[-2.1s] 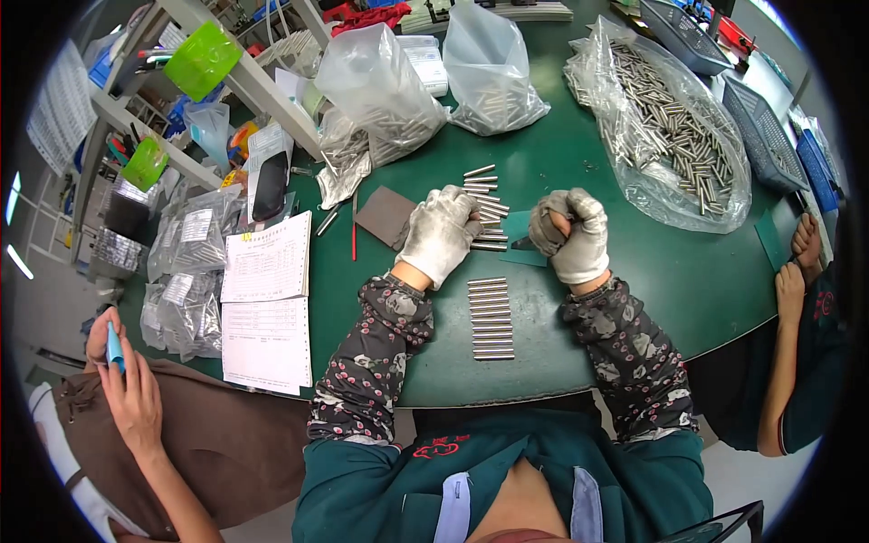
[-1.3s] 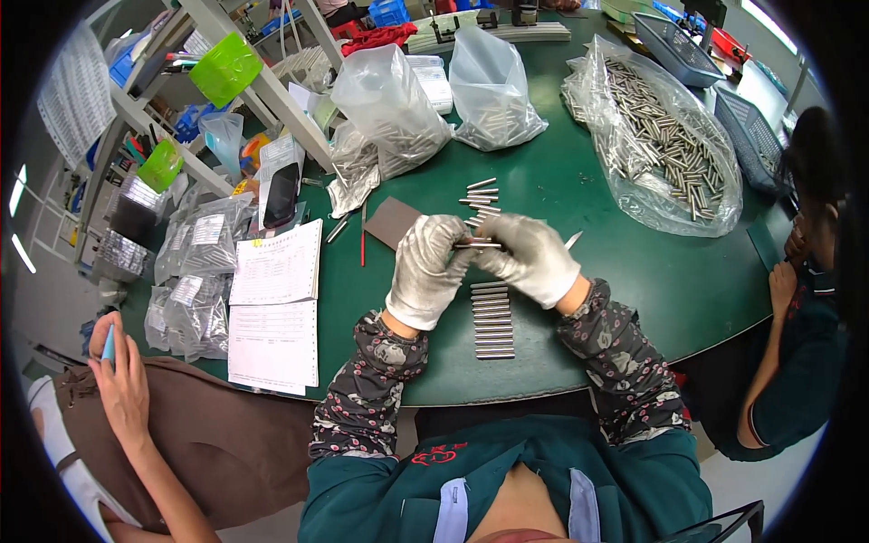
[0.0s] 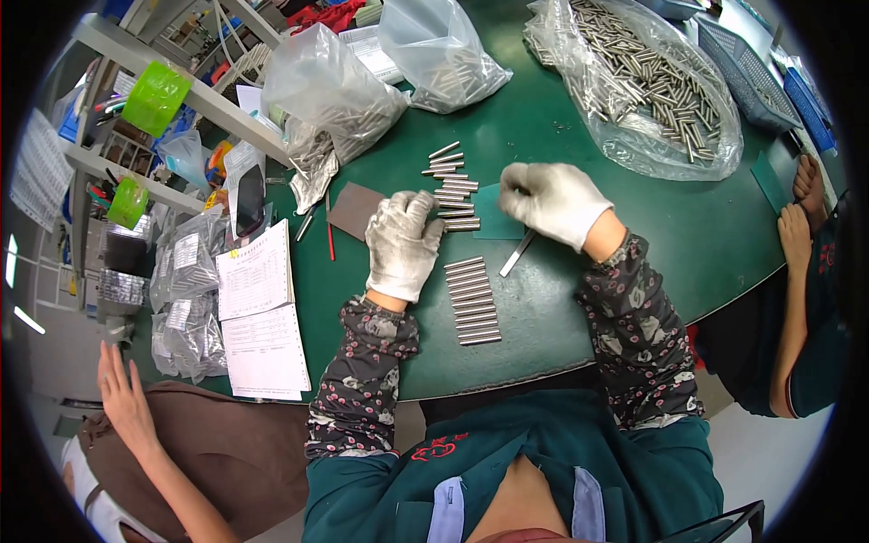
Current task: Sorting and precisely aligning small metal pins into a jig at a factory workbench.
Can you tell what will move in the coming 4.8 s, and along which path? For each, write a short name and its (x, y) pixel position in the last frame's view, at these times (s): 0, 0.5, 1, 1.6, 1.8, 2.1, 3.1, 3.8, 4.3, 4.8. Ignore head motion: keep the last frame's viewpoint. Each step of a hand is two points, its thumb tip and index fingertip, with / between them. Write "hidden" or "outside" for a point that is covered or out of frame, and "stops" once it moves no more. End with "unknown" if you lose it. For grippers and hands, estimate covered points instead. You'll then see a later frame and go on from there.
flat metal scraper blade: (517, 252) (509, 257) (560, 204) hidden hidden hidden hidden hidden (523, 225) (520, 226)
small steel pin: (463, 262) (464, 263) (463, 255) (465, 253) (464, 254) (463, 243) (471, 244) stops
left hand: (439, 228)/(437, 209) (460, 274)/(457, 258) (449, 241)/(447, 229) (450, 248)/(445, 235) (455, 267)/(452, 250) (454, 256)/(448, 243) (456, 251)/(455, 236) stops
right hand: (509, 195)/(510, 193) (519, 244)/(519, 237) (574, 164)/(541, 175) (528, 174)/(531, 215) (525, 176)/(528, 215) (524, 180)/(530, 220) (500, 202)/(492, 210) (517, 171)/(509, 200) (528, 169)/(526, 210) (524, 175)/(531, 219)

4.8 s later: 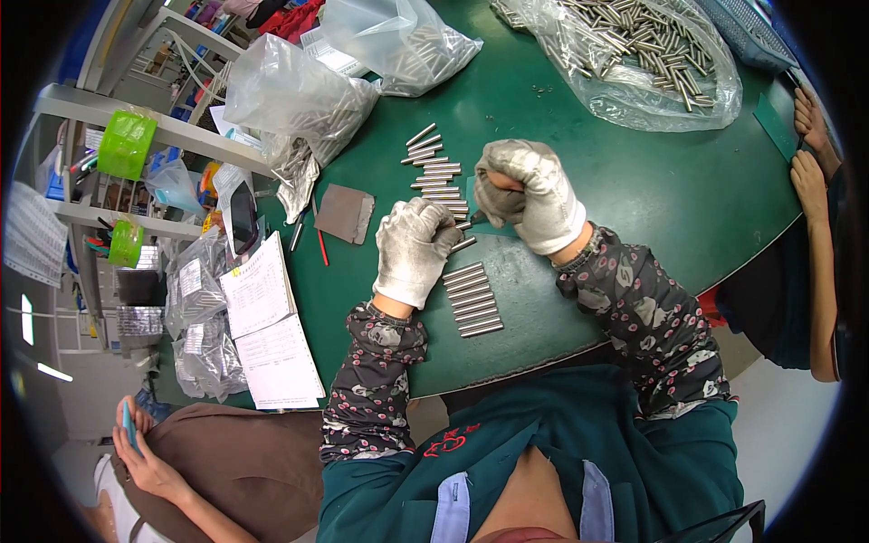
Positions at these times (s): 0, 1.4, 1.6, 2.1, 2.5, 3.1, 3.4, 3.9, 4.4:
right hand: (498, 149)/(515, 195) (491, 163)/(504, 205) (519, 147)/(531, 195) (510, 154)/(517, 199) (514, 151)/(522, 200) (516, 150)/(524, 200) (498, 157)/(515, 202) (514, 158)/(530, 202) unknown

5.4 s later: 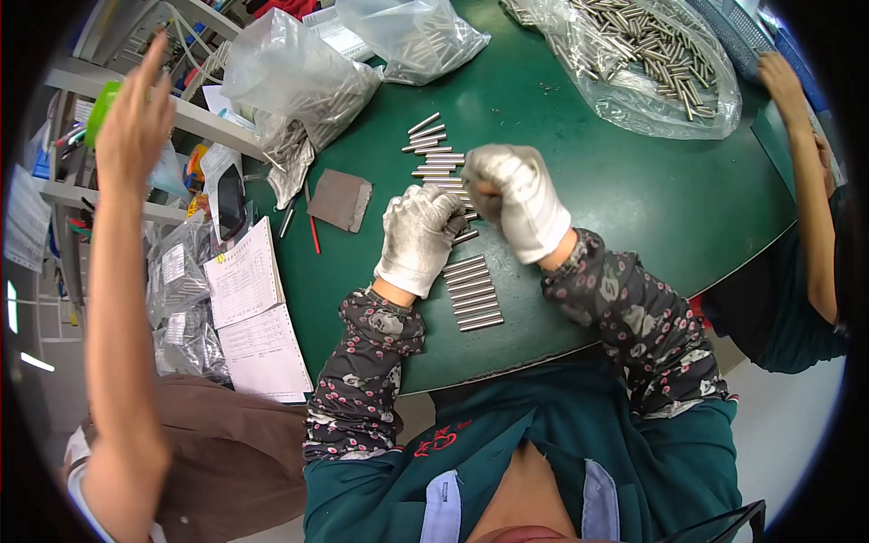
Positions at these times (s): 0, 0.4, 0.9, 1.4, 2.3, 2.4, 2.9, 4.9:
right hand: (478, 149)/(491, 192) (529, 140)/(533, 189) (521, 154)/(528, 200) (521, 150)/(528, 196) (526, 149)/(536, 192) (529, 148)/(539, 194) (537, 135)/(540, 187) (524, 143)/(535, 195)

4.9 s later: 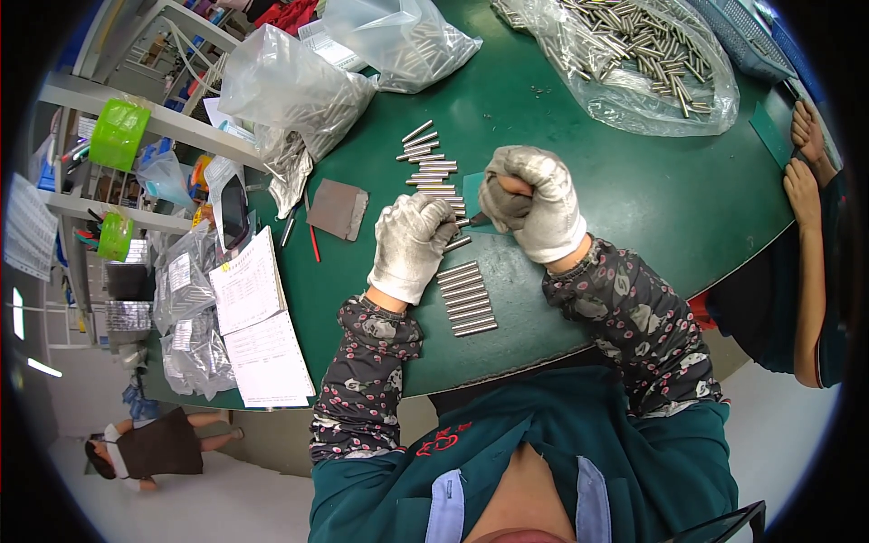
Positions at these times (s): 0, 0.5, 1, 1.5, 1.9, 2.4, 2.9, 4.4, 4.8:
small steel pin: (458, 244) (458, 244) (458, 244) (458, 244) (458, 244) (458, 244) (458, 244) (461, 226) (461, 225)

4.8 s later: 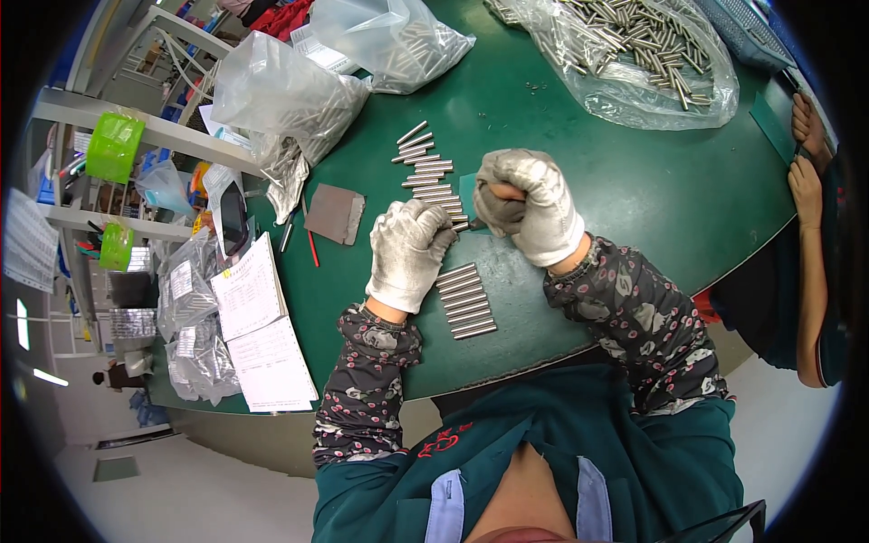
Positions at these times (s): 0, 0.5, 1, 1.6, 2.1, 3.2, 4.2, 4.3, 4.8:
right hand: (503, 157)/(519, 204) (490, 157)/(514, 204) (468, 154)/(474, 196) (499, 145)/(516, 195) (498, 160)/(515, 208) (466, 151)/(475, 194) (499, 152)/(511, 203) stops

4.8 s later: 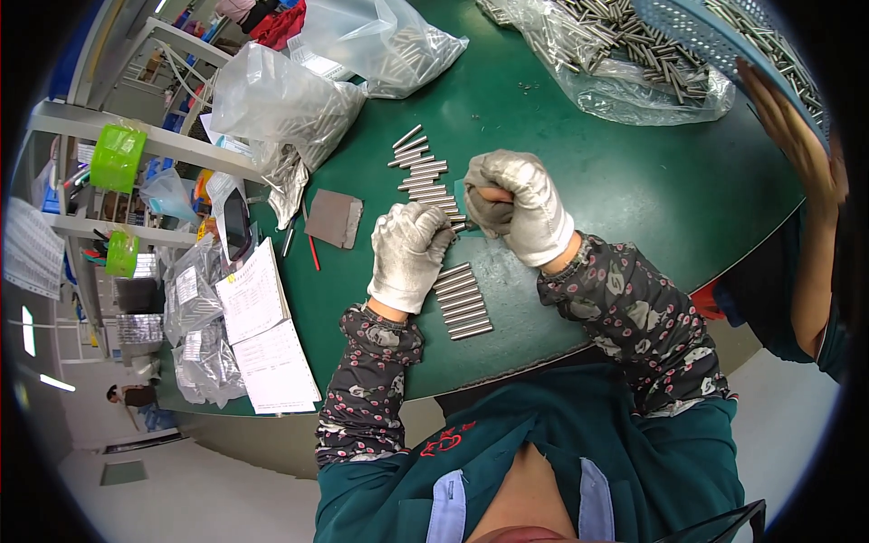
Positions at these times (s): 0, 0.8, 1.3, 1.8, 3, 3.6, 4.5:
flat metal scraper blade: (472, 225) (472, 212) (539, 202) (612, 194) (603, 201) (713, 449) hidden
blue plastic basket of pins: (747, 48) (747, 48) (747, 48) (747, 48) (558, 68) (447, 171) (447, 171)
left hand: (450, 234)/(445, 222) (441, 229)/(440, 218) (422, 191)/(410, 159) (445, 176)/(424, 141) (445, 171)/(426, 143) (429, 160)/(416, 137) (446, 232)/(443, 210)
right hand: (491, 155)/(507, 203) (496, 136)/(509, 187) (450, 219)/(458, 227) (460, 247)/(499, 212) (492, 194)/(501, 171) outside (493, 288)/(497, 258)

